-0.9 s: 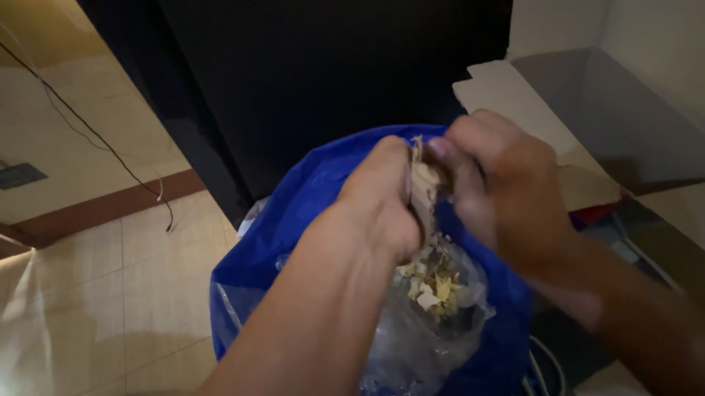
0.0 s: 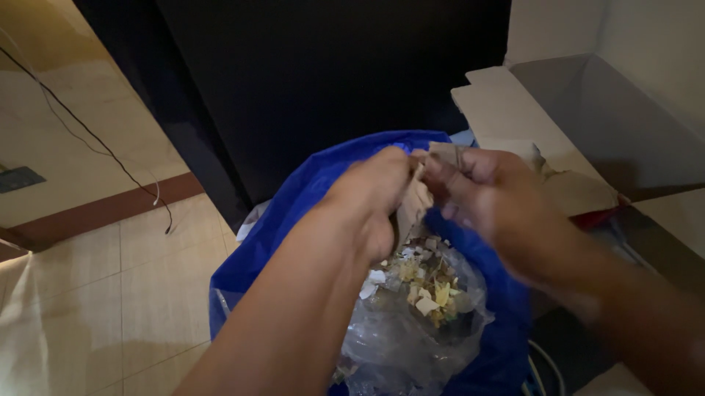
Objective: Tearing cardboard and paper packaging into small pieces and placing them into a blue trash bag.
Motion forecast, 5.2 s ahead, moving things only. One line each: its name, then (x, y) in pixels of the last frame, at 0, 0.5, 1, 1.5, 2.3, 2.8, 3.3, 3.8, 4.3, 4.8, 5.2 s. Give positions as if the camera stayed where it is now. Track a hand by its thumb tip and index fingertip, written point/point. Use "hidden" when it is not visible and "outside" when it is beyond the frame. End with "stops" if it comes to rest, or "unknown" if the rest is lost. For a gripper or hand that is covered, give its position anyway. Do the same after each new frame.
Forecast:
brown printed cardboard piece: (413, 204) (412, 206) (411, 197) (428, 194) (394, 200) (426, 222) (437, 212) (435, 200) (413, 208) (417, 220) (427, 207)
small brown cardboard scraps: (445, 155) (465, 137) (490, 132) (472, 143) (447, 159) hidden hidden hidden hidden hidden hidden
left hand: (416, 155)/(430, 169) (418, 137)/(425, 177) (411, 141)/(431, 160) (427, 138)/(443, 158) (372, 137)/(373, 158) (442, 152)/(432, 175) (436, 145)/(433, 170) (425, 161)/(448, 162) (414, 158)/(431, 179) (438, 161)/(435, 180) (434, 159)/(442, 172)
right hand: (432, 165)/(419, 190) (444, 147)/(438, 174) (475, 139)/(461, 149) (452, 165)/(444, 178) (462, 164)/(454, 169) (444, 171)/(435, 179) (449, 163)/(441, 184) (453, 164)/(451, 173) (460, 145)/(448, 153) (452, 156)/(444, 176) (448, 163)/(450, 184)

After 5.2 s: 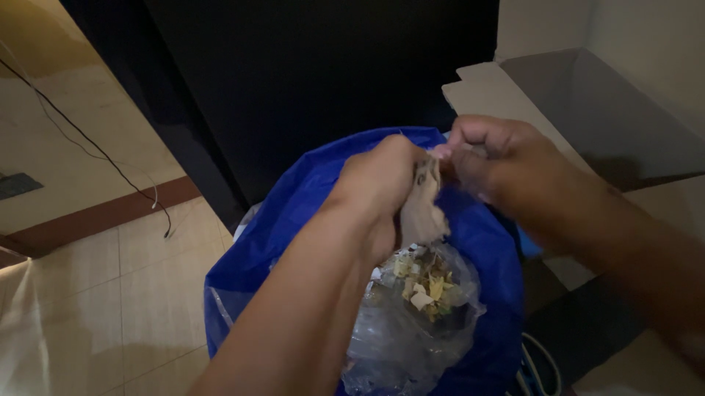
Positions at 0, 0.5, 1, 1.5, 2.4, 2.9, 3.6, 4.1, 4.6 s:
brown printed cardboard piece: (423, 204) (420, 191) (428, 203) (444, 198) (434, 190) (412, 197) (381, 182) (394, 195) (403, 207)
left hand: (429, 156)/(437, 168) (423, 157)/(442, 158) (441, 151)/(452, 171) (438, 164)/(450, 167) (434, 150)/(450, 157) (419, 146)/(417, 158) (380, 159)/(389, 162) (388, 150)/(398, 161) (405, 155)/(404, 170)
right hand: (442, 159)/(445, 180) (454, 164)/(456, 168) (476, 157)/(476, 164) (606, 143)/(610, 143) (487, 134)/(476, 139) (432, 167)/(436, 191) (419, 145)/(411, 147) (418, 146)/(407, 127) (415, 165)/(417, 182)

